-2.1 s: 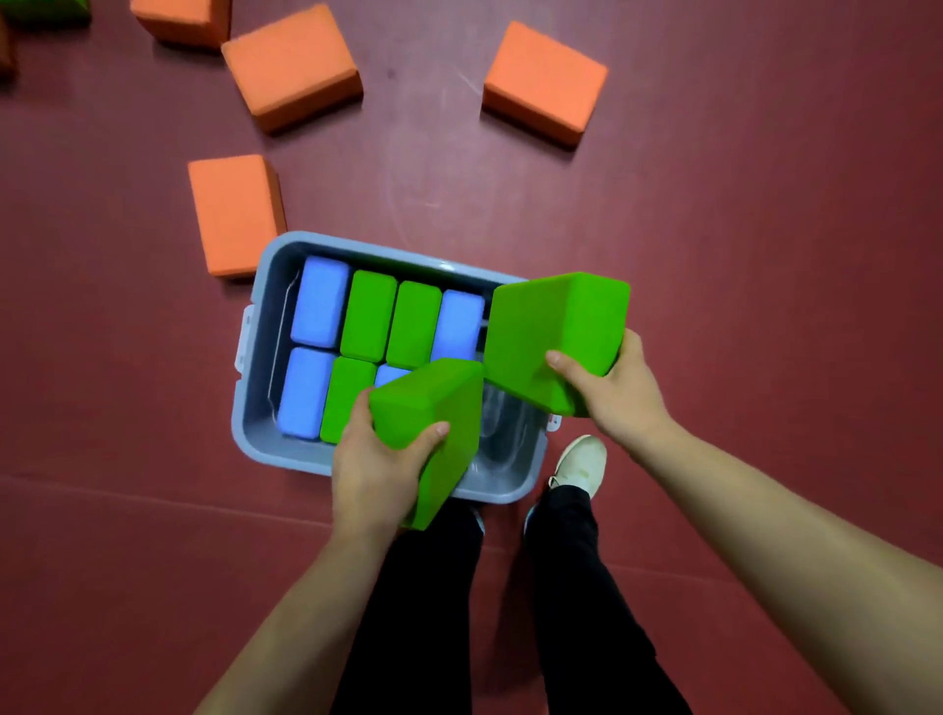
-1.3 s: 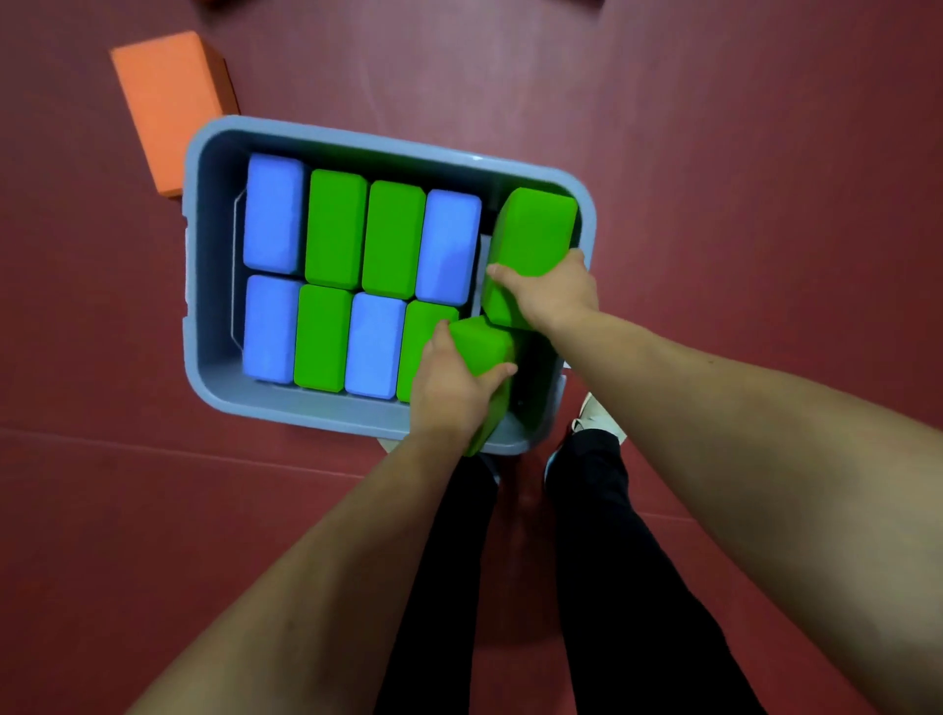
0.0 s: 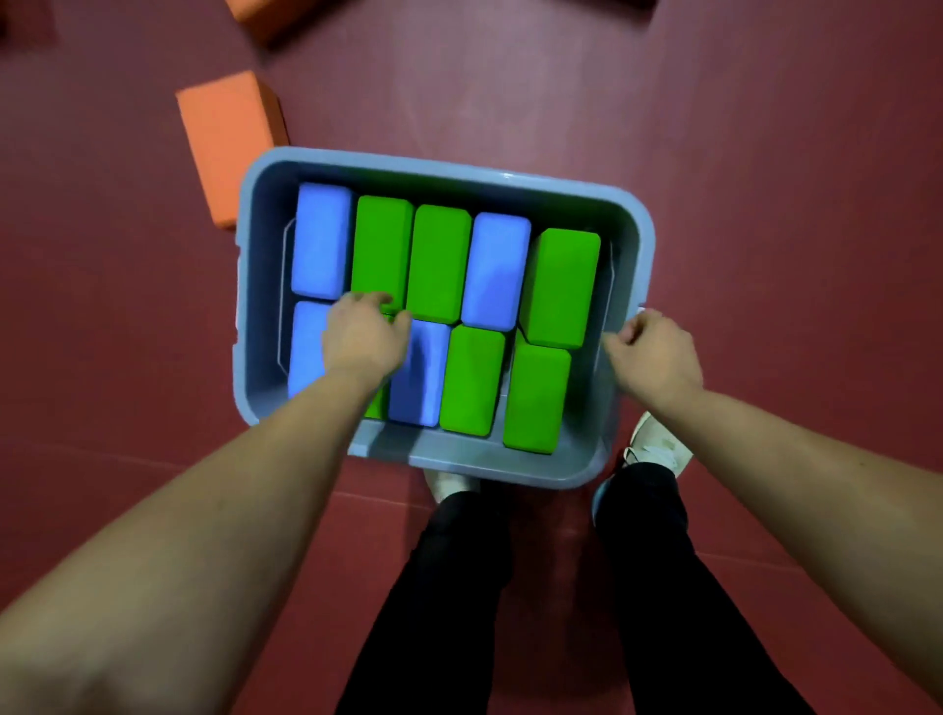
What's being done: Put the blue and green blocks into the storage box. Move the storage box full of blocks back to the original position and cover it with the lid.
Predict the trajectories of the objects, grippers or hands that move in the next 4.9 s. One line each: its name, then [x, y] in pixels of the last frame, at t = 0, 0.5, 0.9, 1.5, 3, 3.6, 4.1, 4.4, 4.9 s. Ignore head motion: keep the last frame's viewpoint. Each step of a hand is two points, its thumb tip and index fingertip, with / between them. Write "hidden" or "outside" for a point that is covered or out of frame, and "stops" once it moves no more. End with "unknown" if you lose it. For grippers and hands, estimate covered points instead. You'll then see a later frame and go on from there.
gray storage box: [439, 317] [442, 317] [546, 389] hidden hidden outside outside outside outside
left hand: [403, 310]/[382, 297] [286, 305]/[249, 311] [377, 338]/[317, 332] unknown
right hand: [609, 336]/[622, 342] [559, 367]/[623, 363] [721, 422]/[760, 437] unknown

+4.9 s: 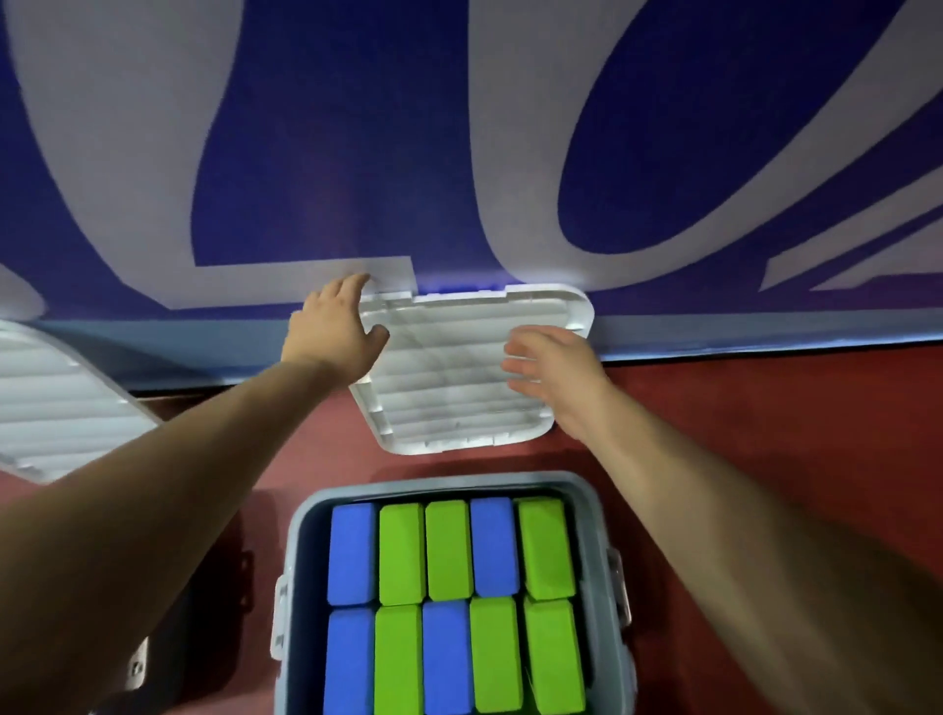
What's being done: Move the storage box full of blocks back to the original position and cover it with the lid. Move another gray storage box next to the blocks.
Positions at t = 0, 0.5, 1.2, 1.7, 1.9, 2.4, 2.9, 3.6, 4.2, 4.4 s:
white box lid: [464, 369] [553, 431] [483, 519] [456, 540] [459, 574] [465, 581] [456, 583] [463, 585] [451, 537] [451, 537]
gray storage box: [147, 649] [147, 649] [147, 649] [147, 649] [147, 649] [147, 649] [147, 649] [147, 649] [147, 649] outside
left hand: [378, 325]/[361, 274] [462, 497]/[469, 465] [284, 563]/[264, 549] [296, 572]/[283, 563] [292, 622]/[280, 612] [308, 636]/[262, 611] [309, 631]/[303, 626] [299, 632]/[295, 648] outside outside
right hand: [514, 337]/[509, 337] [484, 434]/[498, 442] [607, 620]/[605, 629] [599, 582]/[610, 578] [604, 595]/[622, 601] [603, 585]/[614, 577] [602, 586]/[619, 578] [586, 612]/[614, 578] outside outside

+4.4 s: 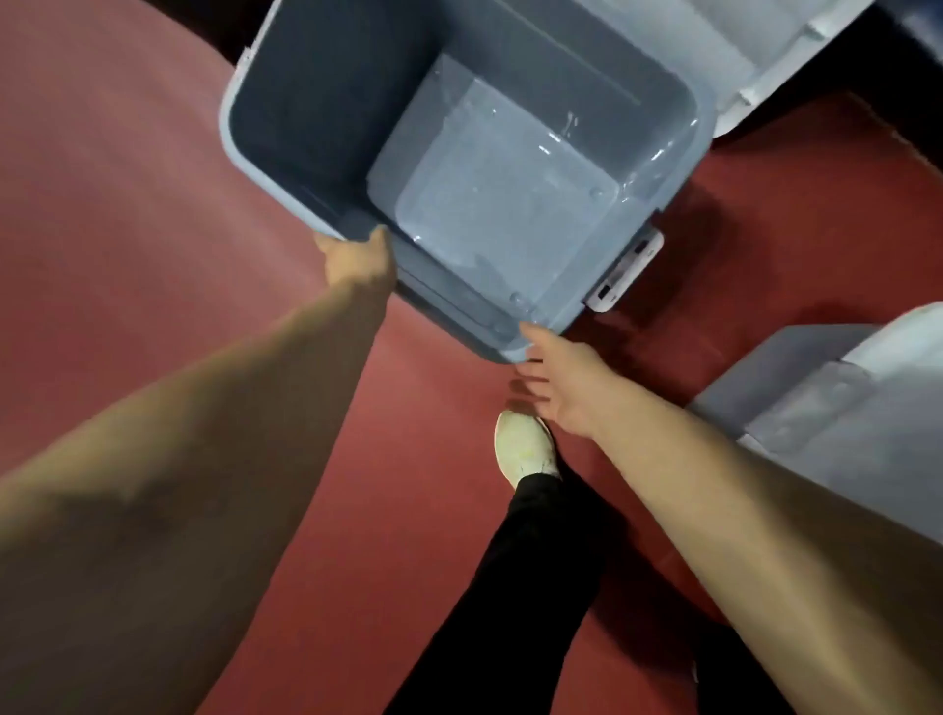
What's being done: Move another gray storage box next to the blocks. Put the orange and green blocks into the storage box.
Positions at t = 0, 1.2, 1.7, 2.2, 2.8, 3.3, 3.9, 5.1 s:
gray storage box: [469, 162] outside outside outside outside outside outside outside
left hand: [381, 226]/[332, 239] outside outside outside outside outside outside outside

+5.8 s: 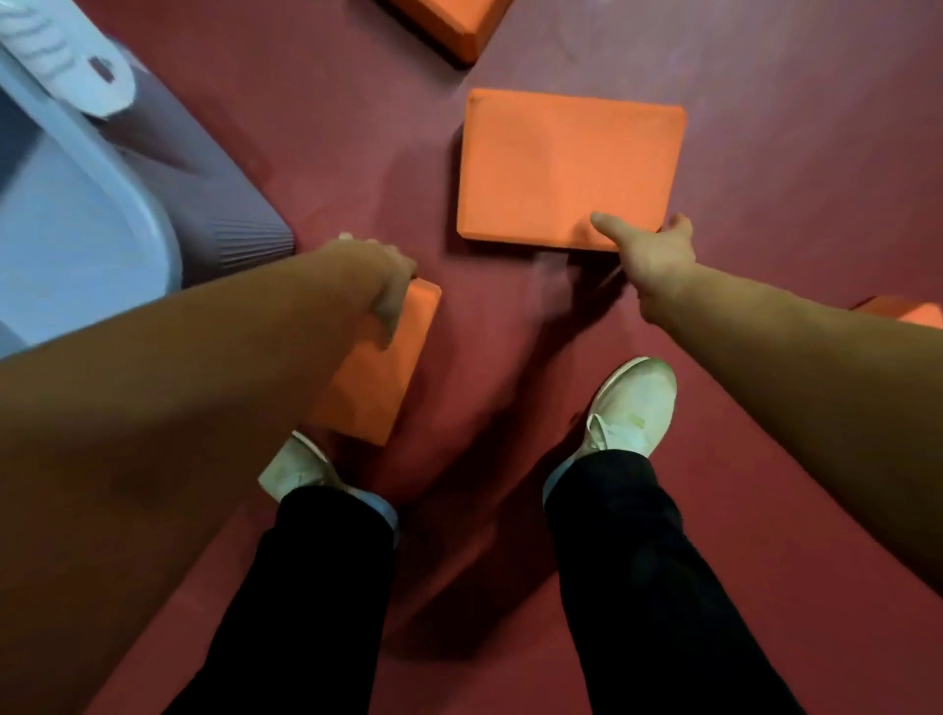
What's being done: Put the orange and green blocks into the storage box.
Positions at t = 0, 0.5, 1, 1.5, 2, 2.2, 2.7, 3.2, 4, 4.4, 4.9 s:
orange foam block: [376, 366] [371, 378] [208, 462] outside outside outside outside outside stops
orange foam block: [570, 170] [555, 156] [504, 39] outside [77, 302] [74, 333] [65, 350] [57, 368] stops
orange foam block: [454, 22] [454, 22] [454, 22] [454, 22] [454, 22] [454, 22] [454, 22] [454, 22] outside outside outside
left hand: [388, 347]/[408, 274] [404, 374]/[391, 287] [97, 498]/[17, 374] outside outside outside outside outside outside outside outside
right hand: [591, 209]/[664, 222] [571, 208]/[608, 224] outside/[693, 7] unknown

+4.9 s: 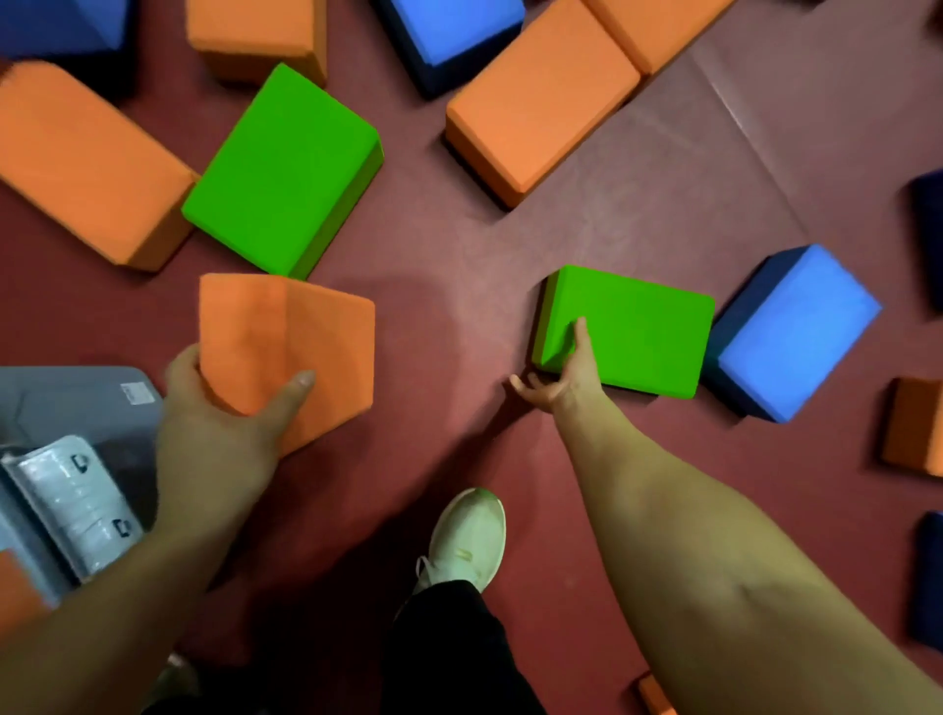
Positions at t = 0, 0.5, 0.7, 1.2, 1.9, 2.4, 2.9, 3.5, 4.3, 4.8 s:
orange foam block: [287, 354] [318, 374] [234, 440] outside outside outside outside stops
green foam block: [625, 330] [485, 342] [409, 381] outside outside outside outside stops
orange foam block: [91, 162] [91, 162] [91, 162] [91, 162] [91, 162] [91, 162] [91, 162] [91, 162] [67, 157] outside
green foam block: [283, 170] [283, 170] [283, 170] [283, 170] [283, 170] [283, 170] [283, 170] [283, 170] [295, 165] [113, 127]
left hand: [309, 370]/[226, 346] [316, 408]/[248, 374] [194, 500]/[130, 451] unknown
right hand: [569, 311]/[547, 344] [494, 394]/[565, 375] [418, 431]/[495, 371] unknown

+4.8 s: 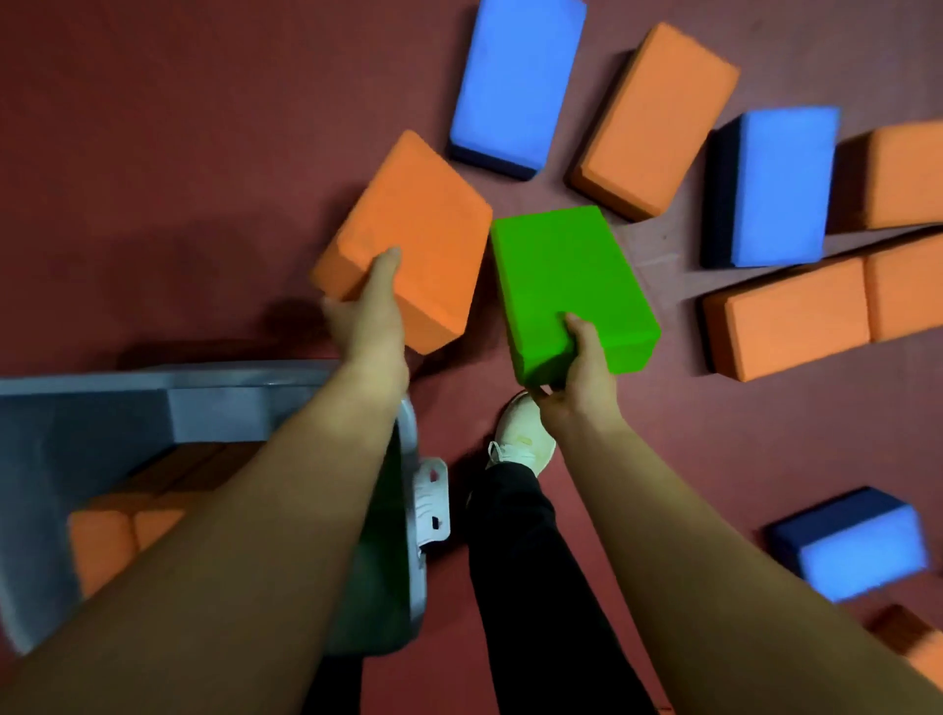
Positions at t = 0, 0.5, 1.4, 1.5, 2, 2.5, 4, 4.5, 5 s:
orange foam block: [405, 240] outside outside outside outside [82, 446] hidden hidden [130, 389]
green foam block: [573, 292] [231, 313] outside outside [61, 484] [136, 448] hidden hidden [181, 379]
blue foam block: [516, 83] [516, 83] [516, 83] [516, 83] [516, 83] [516, 83] [512, 75] [513, 85] [424, 194]
orange foam block: [654, 121] [654, 121] [654, 121] [654, 121] [654, 121] hidden [647, 128] [641, 124] [620, 227]
left hand: [392, 240]/[356, 266] outside outside outside [5, 479]/outside [89, 429]/[70, 397] [529, 115]/[493, 170] [524, 124]/[491, 152] [421, 198]/[378, 206]
right hand: [555, 312]/[565, 325] [182, 358]/[294, 328] outside/[35, 594] outside/[28, 588] [9, 502]/[137, 447] [110, 464]/[202, 409] [623, 151]/[592, 195] [617, 128]/[607, 166] [636, 225]/[659, 261]

